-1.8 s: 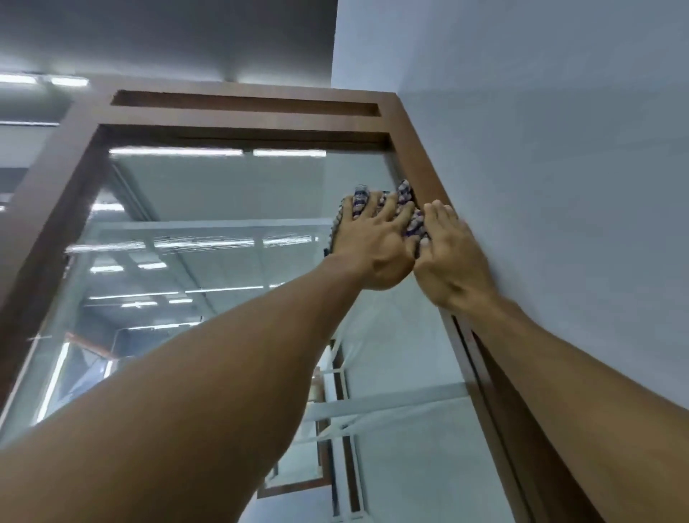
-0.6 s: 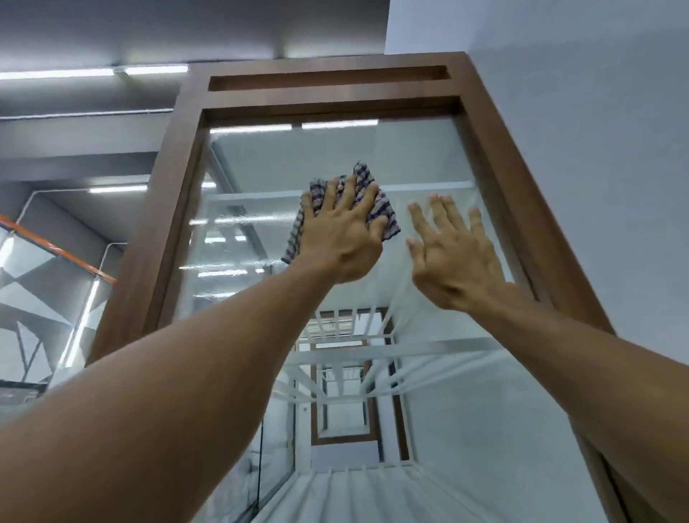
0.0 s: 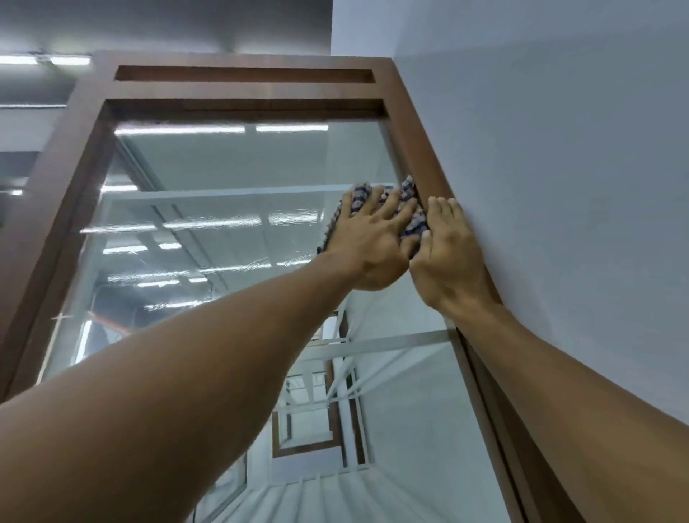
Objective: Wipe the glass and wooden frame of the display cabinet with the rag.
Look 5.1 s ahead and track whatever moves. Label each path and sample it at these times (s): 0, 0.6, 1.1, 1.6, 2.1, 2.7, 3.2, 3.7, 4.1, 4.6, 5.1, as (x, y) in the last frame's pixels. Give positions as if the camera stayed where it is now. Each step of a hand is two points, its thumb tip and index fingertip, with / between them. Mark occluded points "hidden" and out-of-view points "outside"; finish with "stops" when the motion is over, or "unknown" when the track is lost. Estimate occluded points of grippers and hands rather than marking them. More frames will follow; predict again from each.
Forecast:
blue and white checkered rag: (375, 216) (181, 239) (156, 274) (359, 233) (354, 272) (141, 279) (251, 277) (394, 286) (310, 300) (104, 337) (322, 345)
left hand: (419, 228)/(415, 191) (223, 243)/(216, 201) (202, 281)/(198, 232) (398, 241)/(388, 203) (400, 288)/(400, 242) (190, 280)/(181, 233) (302, 276)/(287, 231) (446, 300)/(434, 253) (355, 316)/(351, 264) (155, 335)/(143, 280) (371, 363)/(367, 303)
right hand: (428, 229)/(437, 195) (242, 256)/(255, 210) (227, 287)/(225, 237) (419, 272)/(427, 228) (409, 301)/(415, 248) (224, 306)/(239, 253) (342, 298)/(342, 252) (456, 334)/(454, 274) (367, 324)/(375, 277) (218, 354)/(231, 295) (388, 356)/(395, 303)

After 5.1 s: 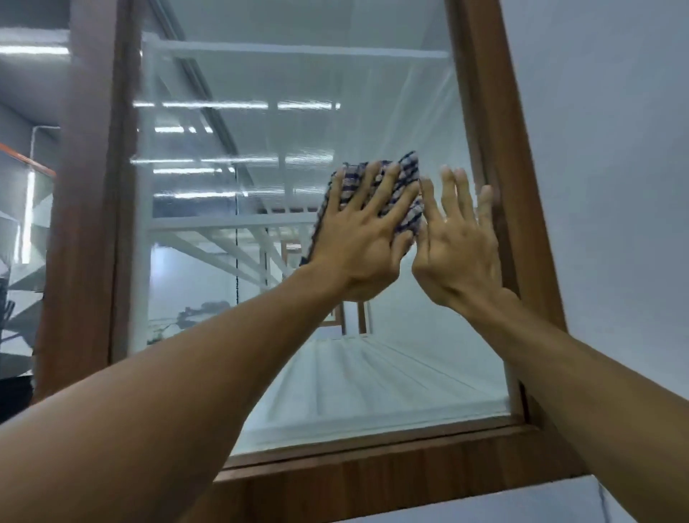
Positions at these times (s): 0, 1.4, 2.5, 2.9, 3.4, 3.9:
blue and white checkered rag: (366, 205) (238, 261) (461, 341) (468, 359) (461, 358) (443, 366)
left hand: (408, 221)/(410, 170) (289, 281)/(285, 224) (507, 370)/(505, 315) (522, 399)/(516, 331) (500, 410)/(512, 366) (483, 409)/(504, 361)
right hand: (423, 217)/(433, 174) (316, 254)/(313, 206) (506, 417)/(546, 361) (503, 425)/(548, 367) (501, 423)/(548, 368) (494, 428)/(547, 370)

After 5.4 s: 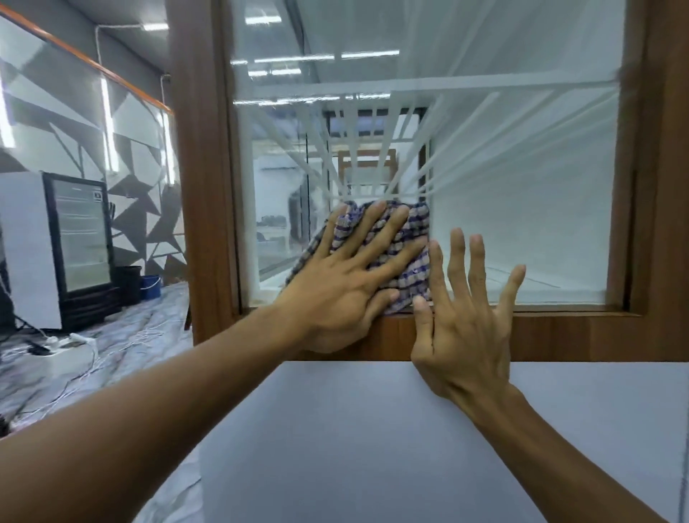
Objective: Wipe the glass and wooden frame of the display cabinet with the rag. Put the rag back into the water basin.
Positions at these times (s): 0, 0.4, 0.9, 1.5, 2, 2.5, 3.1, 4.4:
blue and white checkered rag: (366, 254) (291, 254) (286, 184) outside outside outside (588, 103) (396, 298)
left hand: (396, 285)/(418, 232) (325, 272)/(316, 214) (324, 202)/(311, 141) outside outside outside (647, 123)/(651, 64) (392, 293)/(391, 295)
right hand: (424, 295)/(440, 239) (357, 285)/(366, 226) (347, 213)/(353, 151) outside outside outside (626, 189)/(674, 134) (446, 314)/(412, 280)

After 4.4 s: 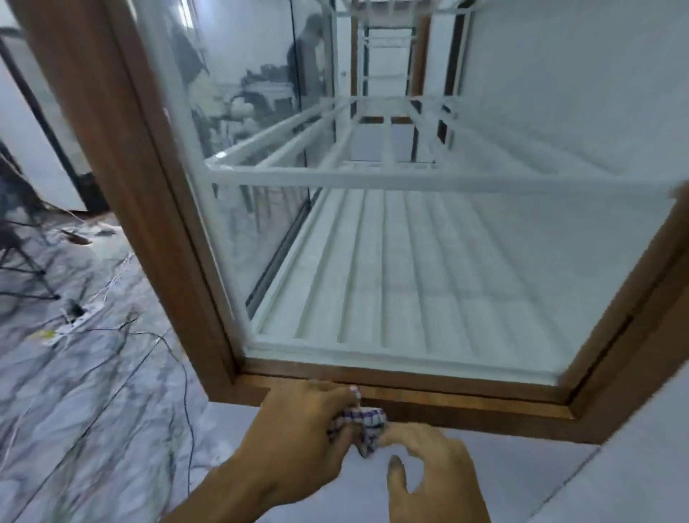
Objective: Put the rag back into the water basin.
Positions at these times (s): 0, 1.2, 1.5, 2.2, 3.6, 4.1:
blue and white checkered rag: (360, 425) outside (7, 299) (145, 192) (250, 123) (261, 123)
left hand: (355, 428)/(358, 410) outside outside (137, 191)/(135, 192) (250, 124)/(251, 123) (258, 125)/(257, 122)
right hand: (392, 463)/(369, 436) outside/(5, 354) (55, 295)/(59, 294) (167, 194)/(167, 196) (251, 124)/(252, 124) (266, 121)/(266, 119)

